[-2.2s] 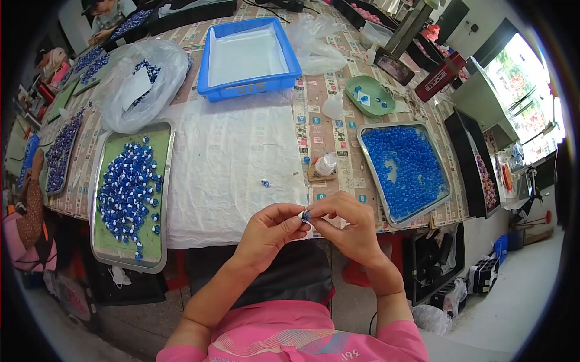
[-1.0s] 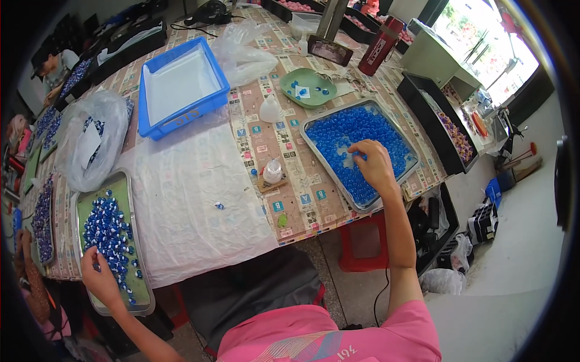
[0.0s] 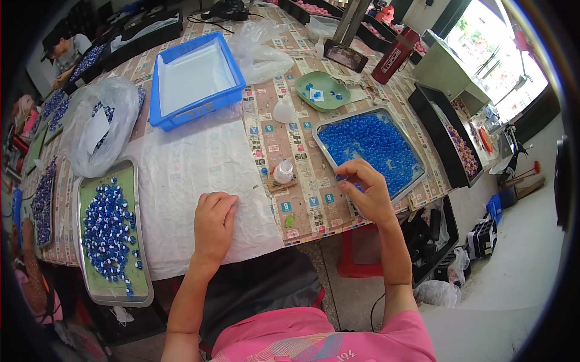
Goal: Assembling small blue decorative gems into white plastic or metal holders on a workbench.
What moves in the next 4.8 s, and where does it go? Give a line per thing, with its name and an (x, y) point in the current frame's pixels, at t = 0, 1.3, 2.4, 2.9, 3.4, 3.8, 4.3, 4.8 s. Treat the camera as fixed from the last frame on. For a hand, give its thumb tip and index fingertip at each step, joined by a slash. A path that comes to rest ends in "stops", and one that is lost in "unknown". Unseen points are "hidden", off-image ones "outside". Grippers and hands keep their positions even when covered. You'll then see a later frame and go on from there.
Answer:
small white and blue holder: hidden (258, 229) (255, 229) (265, 228) (268, 241) (255, 237) hidden hidden
small blue gem: (339, 177) (279, 216) (258, 183) (245, 238) (246, 252) (232, 251) hidden hidden
left hand: (233, 210)/(234, 199) (243, 239)/(247, 227) (222, 244)/(226, 233) (236, 241)/(243, 229) (237, 253)/(245, 246) (219, 254)/(225, 244) (111, 281)/(107, 276) (51, 232)/(48, 224)
right hand: (343, 184)/(340, 172) (286, 223)/(281, 212) (264, 188)/(258, 179) (256, 241)/(246, 233) (254, 255)/(250, 251) (246, 256)/(237, 249) (244, 311)/(234, 308) (214, 360)/(202, 354)

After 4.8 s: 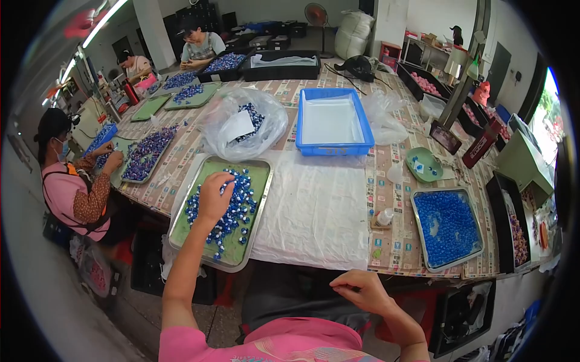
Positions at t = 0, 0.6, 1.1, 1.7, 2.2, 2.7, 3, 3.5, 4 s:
handful of blue and white holders: hidden hidden hidden hidden (240, 101) (248, 106) (244, 103) (277, 120) (338, 176)
left hand: (230, 184)/(230, 177) (230, 122)/(234, 121) (223, 101)/(223, 98) (236, 87)/(233, 89) (236, 80)/(235, 87) (243, 80)/(244, 84) (240, 75)/(241, 77) (270, 91)/(273, 91) (337, 154)/(339, 151)
right hand: (337, 290)/(334, 284) (271, 185)/(266, 181) (229, 93)/(230, 91) (241, 82)/(247, 85) (239, 83)/(243, 88) (251, 80)/(250, 87) (248, 75)/(245, 82) (283, 90)/(277, 94) (350, 152)/(345, 153)

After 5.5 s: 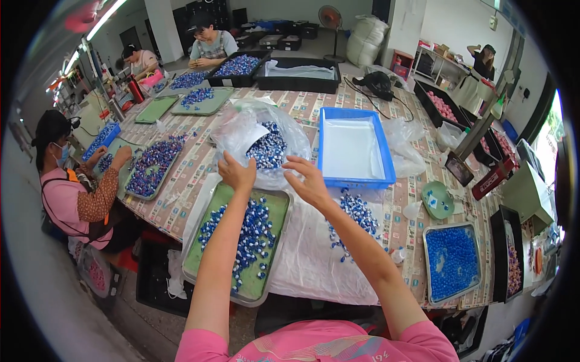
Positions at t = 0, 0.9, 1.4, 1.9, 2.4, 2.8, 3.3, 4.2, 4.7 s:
clear plastic bag of holders: (261, 142) (271, 124) (261, 138) (263, 149) stops
white paper slip: (255, 136) (276, 124) (266, 135) stops
handful of blue and white holders: hidden hidden hidden (271, 151) (262, 148) (263, 140) (333, 195) (347, 230) (351, 237)
left hand: (250, 160)/(223, 151) (244, 92)/(246, 88) (265, 136)/(265, 123) (265, 130)/(256, 139) (259, 127)/(267, 129) (266, 115)/(270, 115) (343, 184)/(349, 178) (366, 245)/(368, 232) (366, 261)/(372, 247)
right hand: (288, 174)/(285, 167) (280, 137)/(277, 132) (273, 135)/(275, 132) (263, 133)/(282, 125) (271, 120)/(276, 128) (276, 112)/(278, 114) (355, 184)/(355, 181) (383, 243)/(377, 238) (395, 268)/(393, 260)

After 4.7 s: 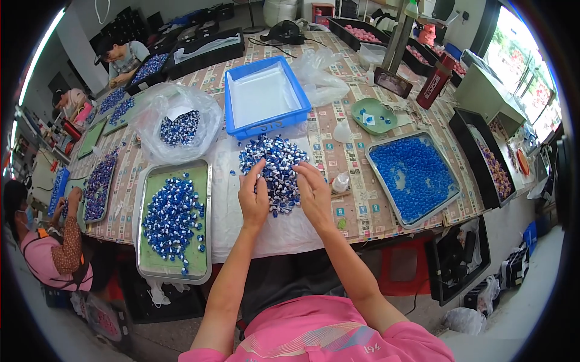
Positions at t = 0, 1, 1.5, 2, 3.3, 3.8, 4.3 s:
small blue gem: hidden hidden hidden hidden (354, 195) (349, 193) (339, 197)
left hand: (263, 180)/(264, 162) (279, 200)/(280, 189) (317, 205)/(321, 197) (315, 203)/(316, 193) (308, 201)/(308, 196) (320, 210)/(321, 202) (319, 208)/(321, 201)
right hand: (303, 177)/(297, 169) (399, 199)/(394, 193) (415, 181)/(413, 177) (404, 178)/(404, 172) (357, 200)/(355, 192) (351, 198)/(349, 190) (340, 200)/(338, 192)

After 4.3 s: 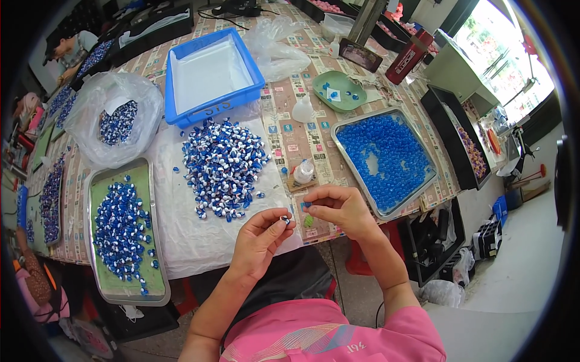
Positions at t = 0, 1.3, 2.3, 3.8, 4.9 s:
small blue gem: (307, 205) (296, 178) (291, 231) hidden hidden
small blue gem: hidden hidden hidden (362, 176) (316, 210)
left hand: (281, 223)/(283, 211) (269, 221)/(275, 211) (281, 230)/(287, 224) (242, 229)/(242, 218) (289, 223)/(292, 216)
right hand: (310, 210)/(305, 198) (303, 183)/(300, 172) (299, 235)/(294, 225) (363, 183)/(365, 163) (317, 217)/(314, 205)

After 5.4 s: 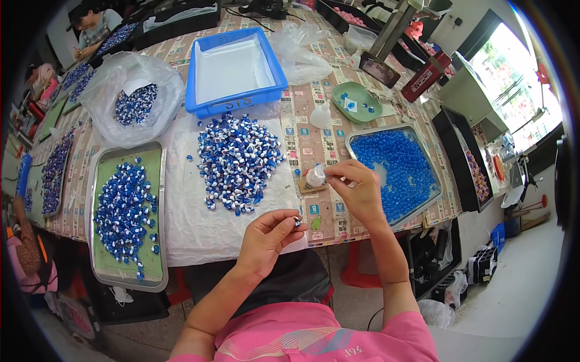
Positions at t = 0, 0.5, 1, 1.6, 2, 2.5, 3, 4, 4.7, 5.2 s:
small blue gem: (325, 176) (317, 184) (308, 219) (313, 229) (190, 216) hidden hidden hidden hidden hidden
small white and blue holder: (297, 221) (297, 216) (304, 219) (311, 230) (189, 216) hidden hidden hidden hidden hidden
small blue gem: hidden hidden hidden hidden hidden hidden (346, 200) (331, 174) (306, 213) (306, 229)
small white and blue holder: hidden hidden hidden hidden hidden hidden hidden (290, 219) (292, 223) (302, 229)
left hand: (289, 219)/(295, 212) (289, 216)/(295, 207) (297, 219)/(304, 211) (304, 228)/(310, 223) (184, 220)/(182, 213) (138, 234)/(133, 223) (255, 220)/(255, 209) (287, 221)/(289, 217) (286, 227)/(290, 215) (296, 234)/(299, 221)
right hand: (330, 180)/(328, 171) (322, 188)/(320, 178) (314, 223)/(312, 213) (322, 234)/(319, 229) (395, 172)/(395, 163) (399, 172)/(399, 164) (351, 206)/(349, 196) (335, 178)/(333, 169) (316, 216)/(313, 206) (315, 234)/(313, 225)

